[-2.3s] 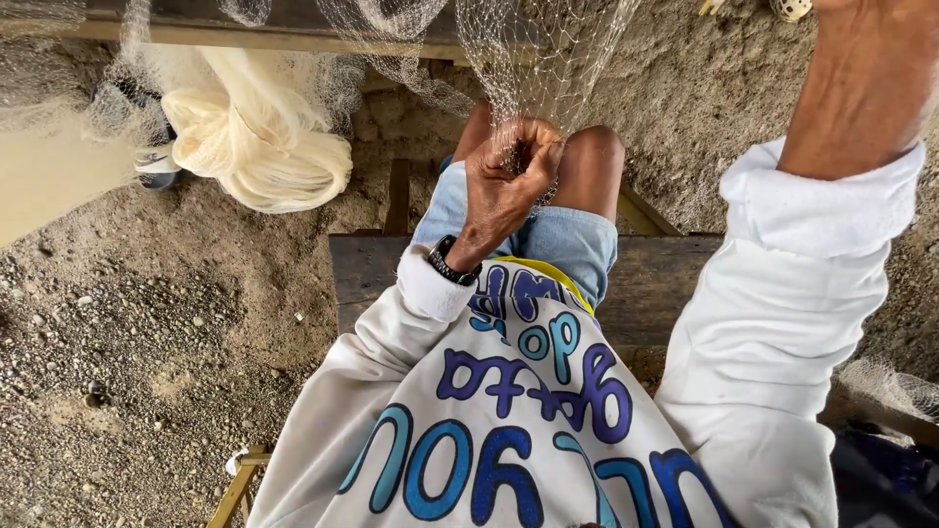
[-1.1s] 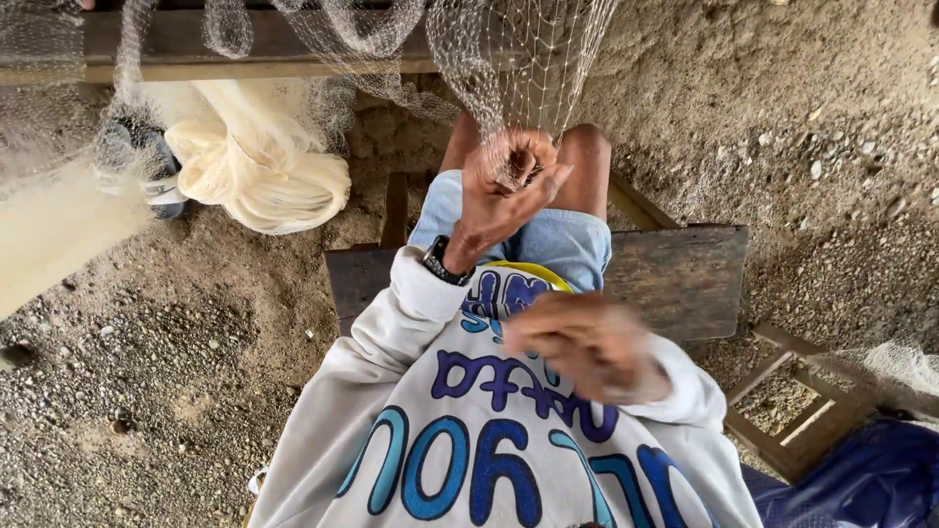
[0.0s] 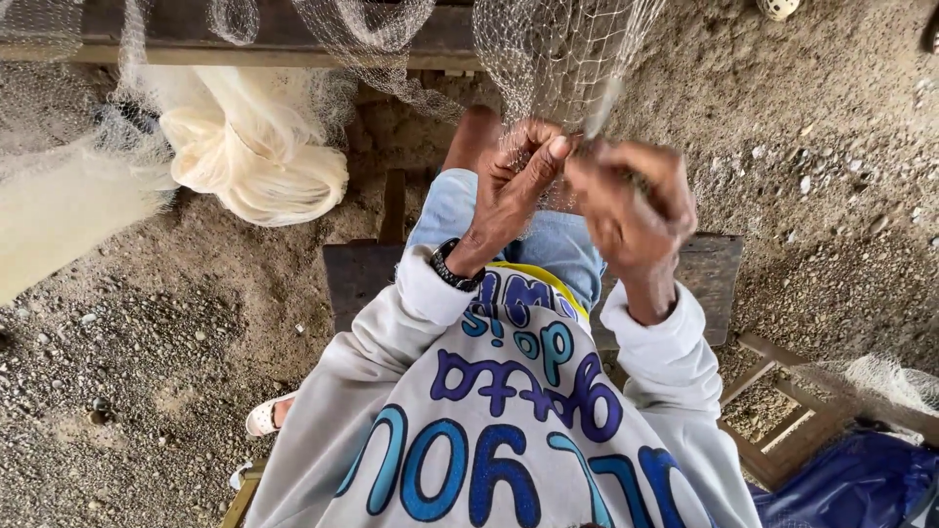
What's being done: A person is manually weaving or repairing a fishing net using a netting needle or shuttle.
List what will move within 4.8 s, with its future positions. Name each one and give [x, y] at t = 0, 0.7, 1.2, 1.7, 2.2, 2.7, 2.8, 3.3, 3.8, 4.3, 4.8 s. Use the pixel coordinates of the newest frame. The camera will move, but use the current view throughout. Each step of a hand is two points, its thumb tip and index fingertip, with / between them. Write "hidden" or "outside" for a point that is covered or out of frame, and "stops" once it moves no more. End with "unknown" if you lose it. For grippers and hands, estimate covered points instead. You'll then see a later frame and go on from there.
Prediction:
white mesh fishing net: [555, 62] [536, 62] [527, 41] [510, 43] [497, 54] [535, 41] [539, 36] [565, 28] [566, 29] [568, 37] [567, 45]
long slender netting needle: [599, 117] [692, 373] [796, 228] [624, 234] [649, 212] [726, 106] [730, 91] [740, 89] [732, 92] [724, 82] [753, 64]
left hand: [565, 142]/[572, 150] [563, 146]/[564, 141] [544, 116]/[556, 106] [516, 111]/[530, 100] [505, 142]/[525, 125] [555, 148]/[554, 120] [557, 149]/[555, 120] [550, 150]/[581, 119] [578, 149]/[590, 122] [576, 153]/[596, 129] [572, 156]/[589, 128]
right hand: [582, 197]/[584, 187] [740, 393]/[677, 376] [813, 226]/[810, 214] [620, 231]/[612, 223] [660, 190]/[647, 182] [716, 87]/[705, 84] [711, 86]/[699, 78] [707, 94]/[702, 86] [703, 93]/[697, 87] [671, 87]/[673, 86] [679, 68]/[683, 73]

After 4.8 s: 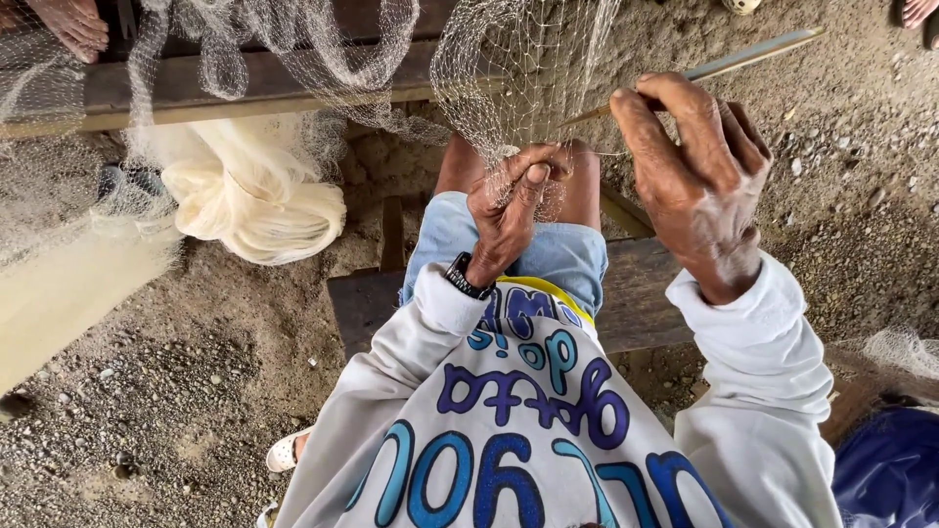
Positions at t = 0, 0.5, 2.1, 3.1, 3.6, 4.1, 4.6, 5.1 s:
white mesh fishing net: [521, 76] [498, 76] [492, 76] [518, 109] [502, 114] [499, 104] [486, 92] [504, 79]
long slender netting needle: [693, 76] [698, 53] hidden [644, 349] [564, 393] [471, 445] [533, 303] [594, 165]
left hand: [541, 176]/[553, 149] [504, 172]/[522, 158] [503, 161]/[515, 155] [536, 190]/[550, 162] [557, 199]/[551, 186] [550, 196]/[536, 190] [511, 175]/[526, 162] [543, 164]/[534, 153]

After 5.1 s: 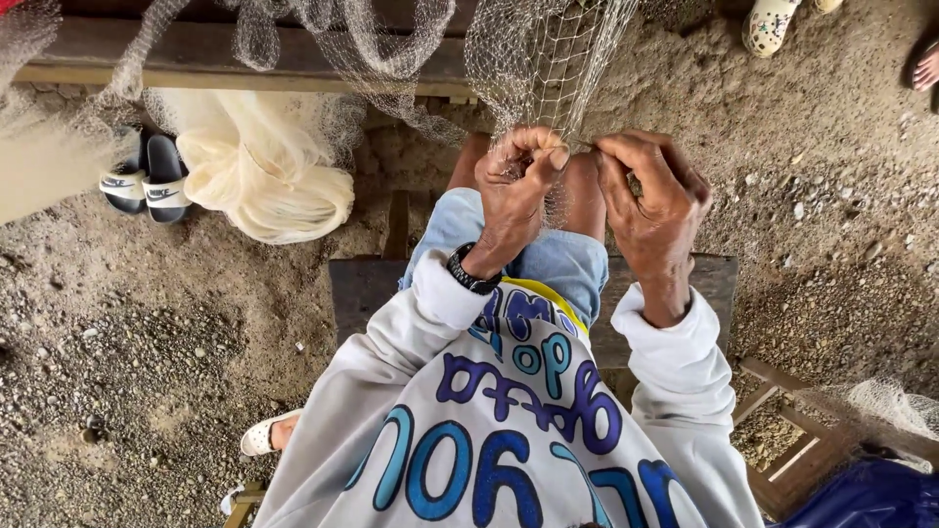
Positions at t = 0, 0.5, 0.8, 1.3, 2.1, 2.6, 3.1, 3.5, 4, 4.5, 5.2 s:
white mesh fishing net: [540, 66] [542, 68] [551, 69] [552, 71] [560, 78] [555, 73] [579, 81] [573, 92] [577, 100] [564, 100] [565, 91]
long slender netting needle: [616, 161] [613, 162] [617, 97] [671, 129] [710, 133] [661, 264] [557, 347] [588, 330] [562, 334] [572, 327] [683, 347]
left hand: [568, 154]/[560, 143] [573, 151]/[569, 145] [588, 146]/[582, 145] [575, 148]/[576, 142] [484, 265]/[522, 149] [576, 149]/[582, 130] [607, 144]/[580, 181] [593, 159]/[595, 154] [596, 170]/[595, 141] [591, 171]/[583, 157] [577, 164]/[584, 149]
right hand: [603, 148]/[603, 145] [603, 146]/[601, 142] [600, 146]/[593, 145] [620, 154]/[621, 151] [628, 170]/[633, 160] [630, 310]/[643, 302] [556, 355]/[546, 345] [585, 333]/[575, 331] [557, 336]/[547, 336] [566, 328]/[556, 325] [673, 345]/[674, 332]

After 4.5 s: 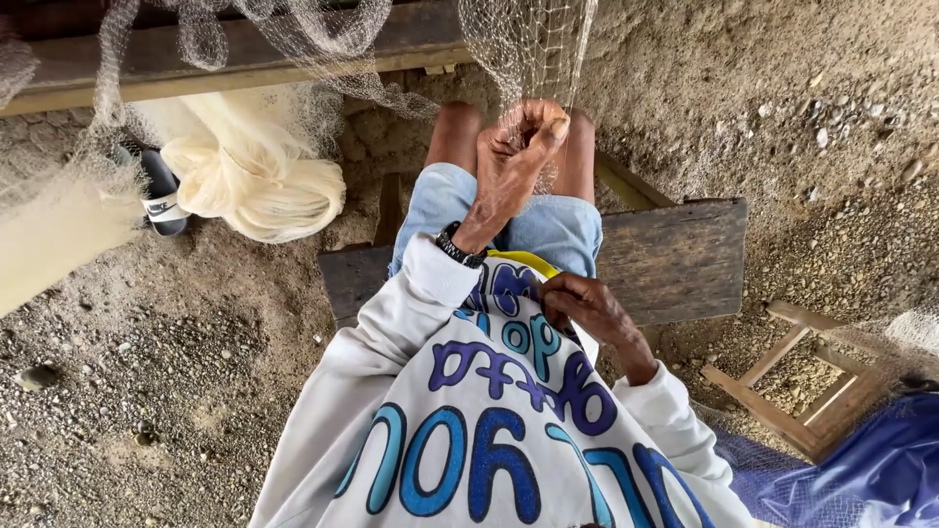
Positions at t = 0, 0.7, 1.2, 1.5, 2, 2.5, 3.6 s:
white mesh fishing net: [525, 53] [495, 44] [488, 44] [492, 48] [497, 51] [502, 52] [502, 17]
long slender netting needle: [555, 296] [674, 305] [643, 302] [638, 301] [624, 306] [607, 309] hidden
left hand: [561, 128]/[556, 113] [521, 125]/[527, 106] [506, 118]/[505, 114] [454, 128]/[522, 104] [457, 127]/[529, 109] [465, 117]/[496, 108] [502, 95]/[526, 88]
right hand: [549, 297]/[539, 295] [663, 304]/[663, 290] [637, 303]/[629, 287] [636, 301]/[628, 286] [621, 304]/[607, 291] [612, 309]/[596, 301] outside

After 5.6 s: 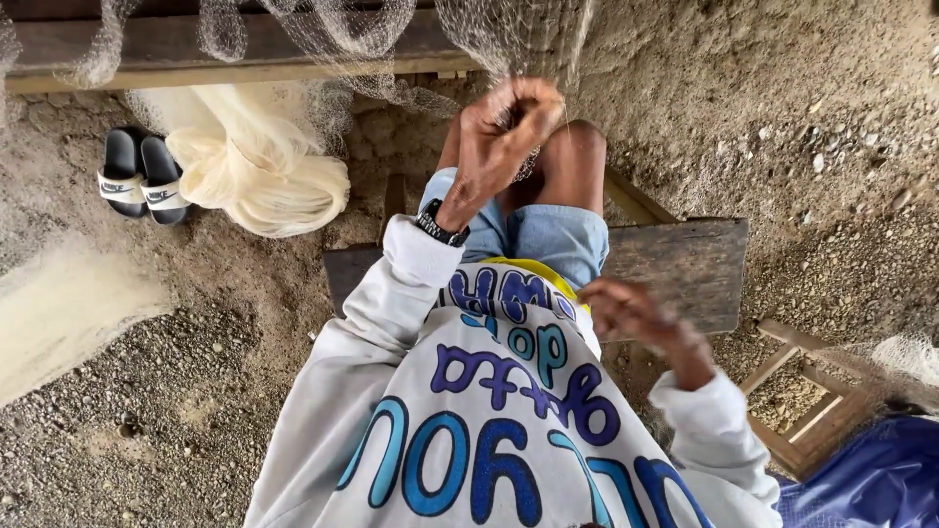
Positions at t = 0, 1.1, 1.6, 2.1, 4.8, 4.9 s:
white mesh fishing net: [516, 44] [519, 55] [505, 43] [494, 32] [438, 13] [443, 8]
long slender netting needle: hidden [566, 139] [572, 262] [578, 381] hidden hidden
left hand: [525, 144]/[547, 106] [548, 139]/[553, 124] [516, 123]/[530, 117] [463, 102]/[531, 86] [459, 87]/[463, 86] [462, 85]/[471, 82]
right hand: [602, 307]/[586, 296] [621, 104]/[614, 103] unknown

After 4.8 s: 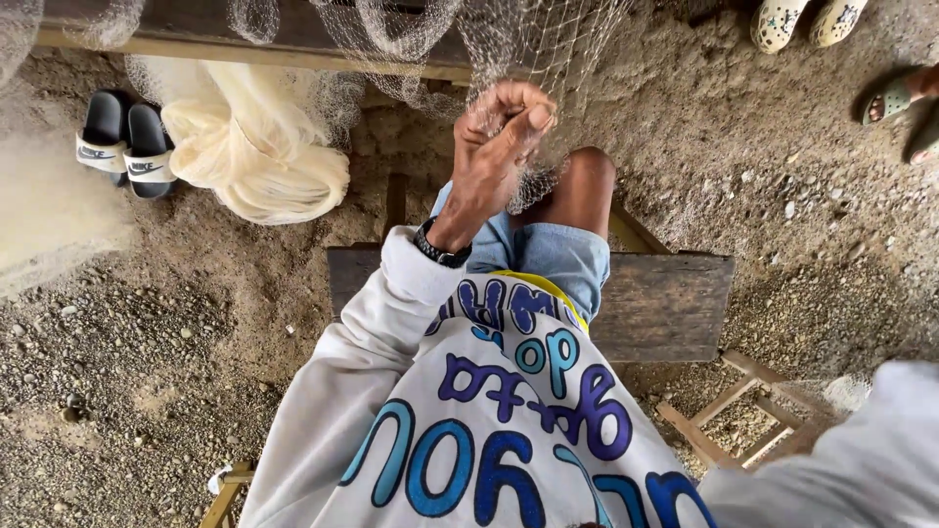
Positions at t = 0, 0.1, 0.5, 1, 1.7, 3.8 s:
white mesh fishing net: [536, 47] [544, 44] [564, 57] [562, 61] [600, 66] [538, 33]
long slender netting needle: hidden hidden [602, 427] [625, 312] [654, 168] [895, 248]
left hand: [543, 118]/[545, 117] [549, 118]/[555, 114] [570, 73]/[610, 76] [485, 132]/[575, 144] [575, 150]/[583, 140] [559, 103]/[565, 81]

